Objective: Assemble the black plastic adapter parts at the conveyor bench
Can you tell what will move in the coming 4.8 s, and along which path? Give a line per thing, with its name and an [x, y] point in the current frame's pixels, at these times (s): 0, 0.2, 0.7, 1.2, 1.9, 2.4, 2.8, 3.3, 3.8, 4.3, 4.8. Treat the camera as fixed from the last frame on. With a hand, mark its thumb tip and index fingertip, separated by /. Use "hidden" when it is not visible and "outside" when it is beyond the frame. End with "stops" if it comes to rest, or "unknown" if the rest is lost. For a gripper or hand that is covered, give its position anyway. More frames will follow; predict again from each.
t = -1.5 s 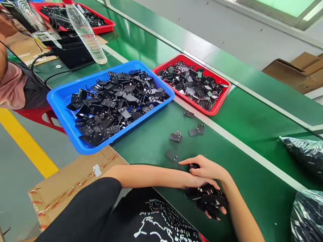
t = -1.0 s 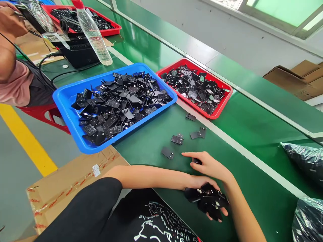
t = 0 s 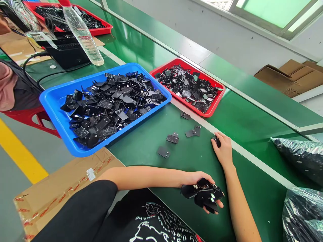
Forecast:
bunch of black plastic adapter parts: [204, 195] [204, 195] [205, 195] [204, 196] [205, 196] [205, 197] [204, 195] [201, 164] [199, 160] [204, 159] [199, 155]
black adapter plate with prongs: [191, 134] [191, 134] [191, 134] [185, 136] [178, 139] [179, 140] hidden hidden hidden [236, 163] [225, 161]
left hand: [213, 184]/[223, 198] [212, 183]/[223, 197] [212, 184]/[223, 198] [213, 187]/[221, 201] [213, 186]/[222, 200] [214, 187]/[222, 200] [213, 184]/[223, 197] [204, 151]/[212, 157] [205, 147]/[213, 154] [210, 151]/[218, 150] [204, 145]/[214, 145]
right hand: [213, 140]/[214, 133] [213, 140]/[214, 133] [215, 141]/[215, 135] [173, 141]/[170, 135] [174, 129]/[172, 132] [181, 143]/[176, 129] [173, 138]/[174, 136] [216, 159]/[214, 157] [214, 161]/[210, 154] [238, 149]/[231, 146] [217, 156]/[215, 149]

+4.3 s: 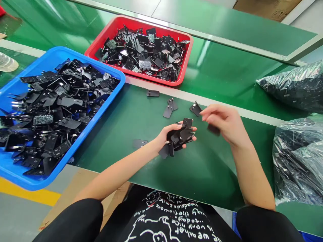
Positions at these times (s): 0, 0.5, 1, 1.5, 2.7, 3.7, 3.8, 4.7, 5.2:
bunch of black plastic adapter parts: [179, 138] [174, 135] [178, 143] [178, 143] [175, 135] [173, 131] stops
black adapter plate with prongs: hidden hidden hidden hidden [191, 133] [198, 118] [196, 118] [190, 115] [192, 115]
black adapter plate with prongs: [214, 128] [204, 130] hidden hidden [206, 138] [202, 126] [197, 129] [195, 123] [196, 123]
left hand: [182, 127]/[192, 122] [176, 123]/[187, 118] [187, 130]/[195, 131] [186, 132]/[197, 129] [179, 126]/[185, 123] [176, 121]/[185, 117] stops
right hand: [205, 116]/[200, 115] [188, 132]/[186, 123] [194, 127]/[194, 132] [190, 129]/[189, 132] [188, 126]/[190, 127] [201, 105]/[193, 110] [199, 106]/[191, 111] [199, 115]/[191, 104] [201, 114]/[191, 106]

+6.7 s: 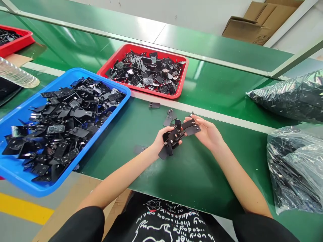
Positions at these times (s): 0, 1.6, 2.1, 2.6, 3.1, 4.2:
bunch of black plastic adapter parts: [172, 139] hidden hidden hidden [172, 146] [170, 139]
black adapter plate with prongs: [140, 149] [140, 149] [140, 149] [139, 151] [188, 110] [190, 119]
right hand: [197, 120]/[192, 116] [64, 95]/[68, 100] [119, 151]/[123, 146] [140, 151]/[137, 150] [186, 107]/[182, 100] [188, 123]/[187, 116]

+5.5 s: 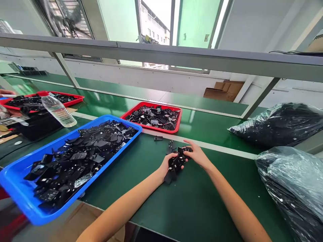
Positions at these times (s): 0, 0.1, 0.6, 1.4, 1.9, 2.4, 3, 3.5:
black adapter plate with prongs: [187, 149] [186, 150] [208, 152] [233, 148] [251, 135] [280, 137] [282, 145] [269, 139]
right hand: [184, 152]/[182, 140] [184, 152]/[182, 141] [202, 152]/[205, 136] [223, 146]/[227, 139] [248, 131]/[244, 123] [278, 132]/[278, 143] [276, 131]/[283, 151] [264, 131]/[261, 136]

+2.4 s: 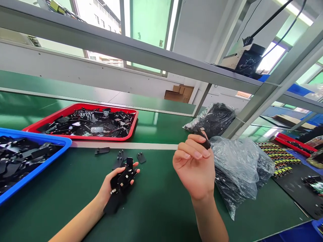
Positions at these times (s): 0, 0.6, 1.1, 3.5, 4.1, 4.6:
bunch of black plastic adapter parts: [122, 186] [122, 186] [121, 186] [104, 196] hidden hidden
black adapter plate with prongs: [203, 138] [203, 147] [193, 143] [101, 211] [44, 205] hidden
left hand: [128, 170]/[135, 163] [127, 169]/[134, 163] [128, 169]/[135, 163] [129, 171]/[141, 171] [110, 177]/[118, 167] unknown
right hand: [203, 133]/[203, 144] [201, 133]/[205, 153] [192, 135]/[189, 140] [108, 202]/[97, 209] [41, 195]/[32, 198] [39, 198]/[44, 186]

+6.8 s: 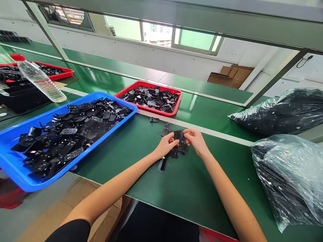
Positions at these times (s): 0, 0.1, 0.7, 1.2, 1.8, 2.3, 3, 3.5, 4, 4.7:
black adapter plate with prongs: [178, 135] [178, 135] [174, 138] [168, 135] hidden hidden hidden hidden hidden hidden
left hand: [180, 141]/[181, 138] [180, 142]/[181, 137] [180, 141]/[179, 137] [175, 136]/[173, 136] [175, 144]/[180, 138] [179, 142]/[180, 139] [181, 144]/[177, 142] [181, 145]/[179, 144] stops
right hand: [184, 135]/[183, 133] [183, 136]/[182, 133] [178, 137]/[177, 134] [182, 132]/[182, 135] [179, 136]/[178, 137] [183, 134]/[182, 136] [182, 135]/[181, 136] [181, 137]/[180, 137] [181, 137]/[180, 137] [183, 137]/[183, 140]

